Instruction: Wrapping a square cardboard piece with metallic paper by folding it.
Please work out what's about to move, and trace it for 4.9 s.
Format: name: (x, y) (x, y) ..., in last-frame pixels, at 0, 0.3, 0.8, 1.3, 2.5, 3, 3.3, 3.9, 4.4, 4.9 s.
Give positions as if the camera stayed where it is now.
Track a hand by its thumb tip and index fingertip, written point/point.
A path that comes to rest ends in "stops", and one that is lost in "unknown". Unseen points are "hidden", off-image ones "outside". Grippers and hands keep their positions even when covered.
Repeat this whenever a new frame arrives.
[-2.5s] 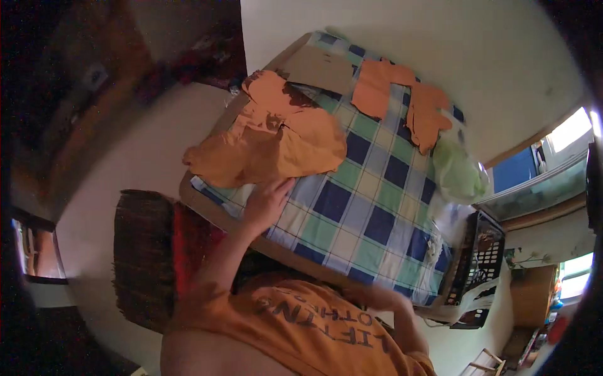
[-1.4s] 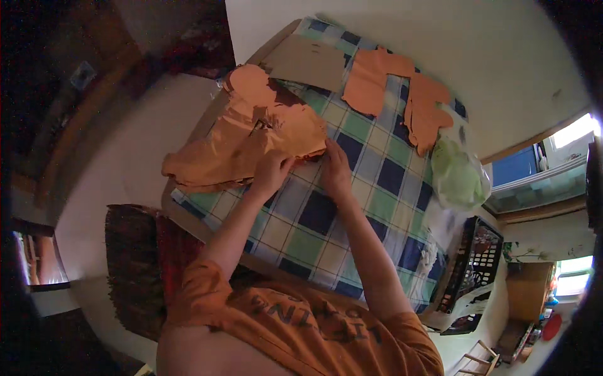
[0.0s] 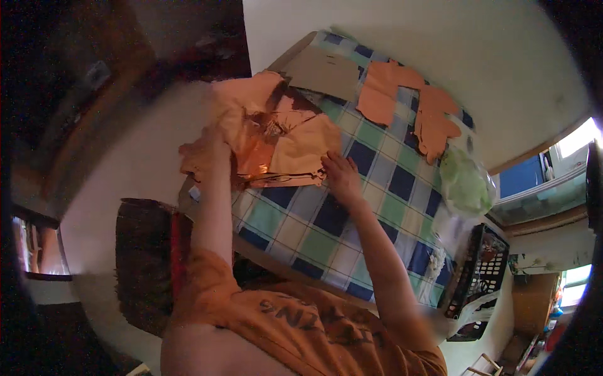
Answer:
copper foil letter A: (247, 120) (185, 123) (128, 128) (299, 117) (386, 194) (343, 184) stops
copper foil letter F: (436, 122) (436, 122) (436, 122) (436, 122) (436, 122) (433, 113) (434, 114) (398, 149) (378, 187) (429, 138)
left hand: (225, 145)/(202, 139) (164, 147)/(155, 150) (79, 160)/(87, 146) (338, 176)/(333, 157) (338, 251)/(348, 231) (331, 258)/(341, 242) (336, 258)/(347, 243) (345, 223)/(348, 213) (374, 211)/(373, 204) (367, 195)/(367, 191)
right hand: (328, 170)/(325, 159) (327, 169)/(324, 158) (328, 167)/(325, 156) (367, 184)/(370, 172) (404, 228)/(415, 219) (418, 138)/(424, 133) (440, 128)/(445, 125) (396, 199)/(396, 202) (378, 218)/(372, 223) (472, 116)/(471, 116)

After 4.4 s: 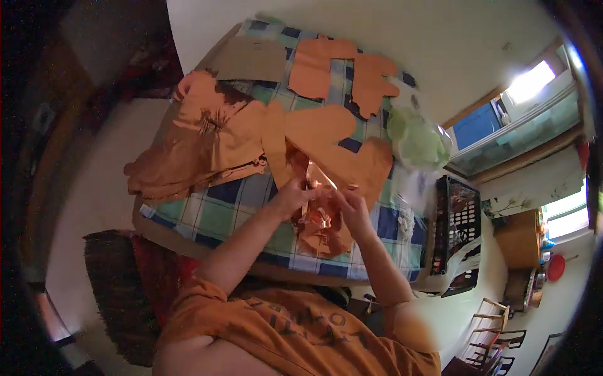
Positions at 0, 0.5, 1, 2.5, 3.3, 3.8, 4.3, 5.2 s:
copper foil letter F: (322, 160) (372, 107) (412, 29) (330, 187) (319, 187) (325, 183) (332, 173) (326, 181)
left hand: (326, 187)/(325, 181) (317, 174)/(317, 170) (315, 186)/(315, 185) (317, 203)/(320, 199) (284, 226)/(288, 204) (281, 232)/(285, 212) stops
right hand: (333, 194)/(328, 200) (414, 77)/(414, 78) (442, 33)/(441, 29) (361, 192)/(362, 183) (333, 181)/(337, 165) (319, 172)/(323, 157) (316, 160)/(312, 151) (324, 187)/(326, 169)

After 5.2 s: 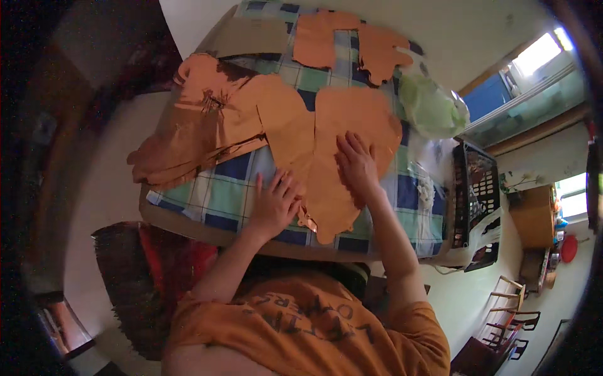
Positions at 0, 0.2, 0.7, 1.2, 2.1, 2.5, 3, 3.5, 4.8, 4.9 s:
copper foil letter T: (315, 39) (315, 39) (315, 39) (315, 39) (315, 39) (315, 39) (316, 36) (315, 37) (342, 16) (358, 8)
left hand: (297, 203)/(298, 184) (295, 197)/(295, 177) (330, 199)/(337, 180) (324, 196)/(330, 176) (303, 116)/(306, 111) (301, 69)/(304, 64) (301, 74)/(301, 73) (314, 69)/(314, 67) (314, 73)/(314, 59) (319, 68)/(317, 52)
right hand: (340, 157)/(341, 139) (348, 150)/(347, 133) (368, 151)/(373, 138) (369, 150)/(375, 138) (361, 109)/(365, 91) (321, 79)/(314, 67) (319, 72)/(315, 68) (325, 62)/(326, 64) (363, 21)/(368, 17) (382, 10)/(384, 9)

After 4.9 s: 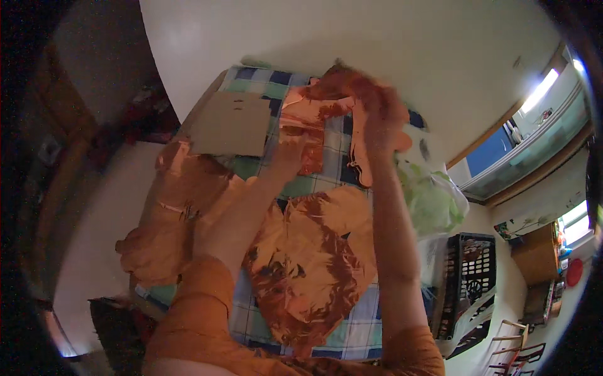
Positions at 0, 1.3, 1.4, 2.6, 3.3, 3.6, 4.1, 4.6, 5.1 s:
copper foil letter T: (347, 89) (380, 268) (378, 271) (366, 279) (322, 260) (318, 254) (316, 263) (317, 269) (315, 271)
left hand: (304, 157)/(303, 137) (396, 298)/(414, 249) (396, 295)/(408, 252) (411, 287)/(408, 237) (307, 333)/(321, 322) (298, 308)/(308, 299) (295, 313)/(303, 302) (293, 313)/(303, 303) (289, 313)/(300, 306)
right hand: (373, 99)/(376, 97) (525, 255)/(525, 212) (526, 256)/(526, 214) (484, 253)/(486, 219) (355, 208)/(350, 189) (349, 227)/(352, 207) (344, 275)/(348, 259) stops

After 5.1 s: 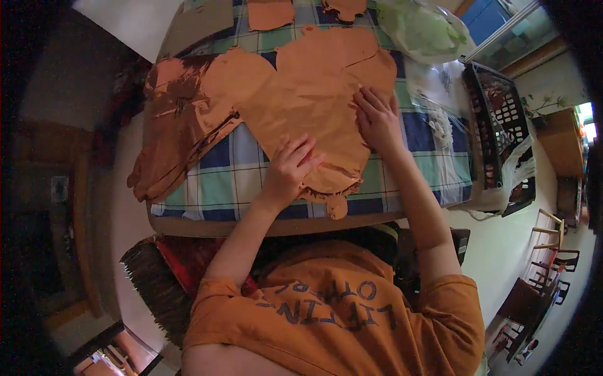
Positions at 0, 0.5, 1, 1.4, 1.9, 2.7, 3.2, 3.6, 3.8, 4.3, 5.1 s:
copper foil letter T: (320, 102) (323, 100) (323, 100) (323, 100) (330, 103) (322, 100) (324, 83) (333, 94) stops
left hand: (311, 168)/(320, 155) (304, 181)/(315, 156) (300, 120)/(285, 96) (322, 130)/(322, 107) (330, 136)/(330, 115) (334, 136)/(330, 115) (335, 102)/(336, 87) (337, 108)/(338, 94) (339, 109)/(340, 93) (341, 112)/(340, 95) (342, 111)/(343, 90)
right hand: (360, 110)/(357, 95) (361, 109)/(358, 95) (361, 112)/(359, 97) (363, 110)/(361, 94) (378, 97)/(384, 97) (348, 125)/(343, 101) (346, 125)/(342, 108) (364, 148)/(351, 134) (374, 169)/(358, 155) (374, 144)/(366, 124) (358, 140)/(352, 123)

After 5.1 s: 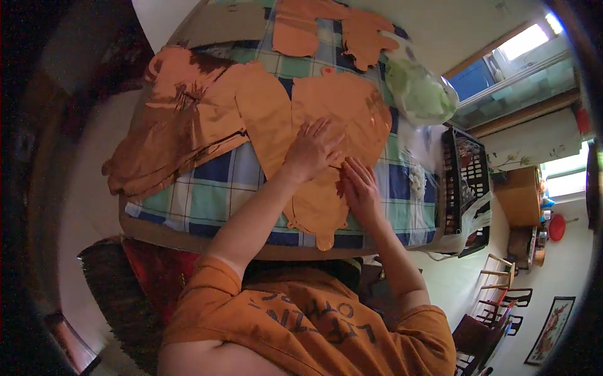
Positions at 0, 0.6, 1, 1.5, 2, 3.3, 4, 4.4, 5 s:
copper foil letter A: (269, 122) (269, 122) (269, 122) (269, 122) (269, 122) (269, 122) (269, 122) (269, 122) (325, 159)
copper foil letter T: (336, 136) (336, 136) (336, 136) (337, 122) (326, 121) (326, 139) (315, 133) (318, 135) (322, 130)
left hand: (338, 152)/(343, 134) (337, 153)/(339, 138) (335, 149)/(338, 135) (335, 151)/(340, 135) (339, 151)/(342, 134) (340, 137)/(343, 120) (326, 91)/(326, 83) (332, 124)/(332, 109) (339, 124)/(336, 108)
right hand: (348, 182)/(346, 165) (350, 187)/(349, 170) (359, 179)/(360, 166) (351, 105)/(356, 103) (358, 109)/(360, 102) (339, 137)/(339, 118) (336, 133)/(337, 119) (340, 130)/(343, 116) (370, 146)/(374, 144)

